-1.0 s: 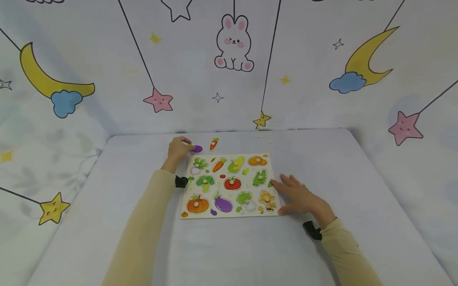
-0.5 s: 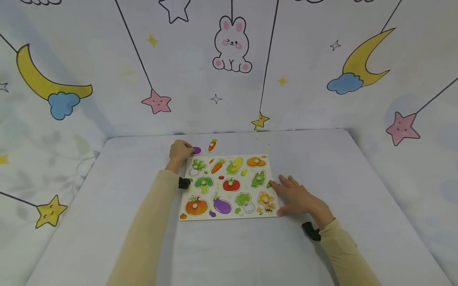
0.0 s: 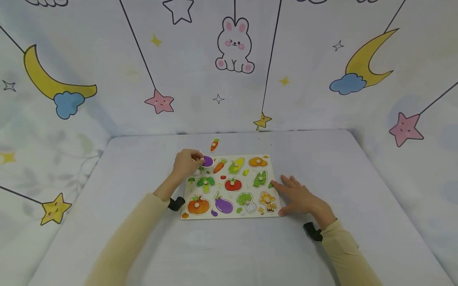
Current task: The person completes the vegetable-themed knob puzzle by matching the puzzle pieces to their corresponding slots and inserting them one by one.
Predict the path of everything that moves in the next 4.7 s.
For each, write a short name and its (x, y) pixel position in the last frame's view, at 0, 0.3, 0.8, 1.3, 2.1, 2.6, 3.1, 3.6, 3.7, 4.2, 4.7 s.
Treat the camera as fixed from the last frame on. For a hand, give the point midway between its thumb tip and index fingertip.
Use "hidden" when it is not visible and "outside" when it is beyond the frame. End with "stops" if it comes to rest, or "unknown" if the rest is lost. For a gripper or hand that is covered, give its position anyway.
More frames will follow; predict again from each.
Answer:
purple eggplant puzzle piece: (207, 161) (217, 187) (225, 207) stops
orange carrot puzzle piece: (215, 145) (215, 145) (215, 145) (215, 145) (215, 145) (214, 145) (217, 143) (219, 160) (219, 161) (219, 164) (219, 165)
left hand: (204, 160) (216, 186) (223, 206) (223, 206) (213, 144) (216, 144) (217, 144) (219, 161) (220, 162) (220, 167) (220, 167)

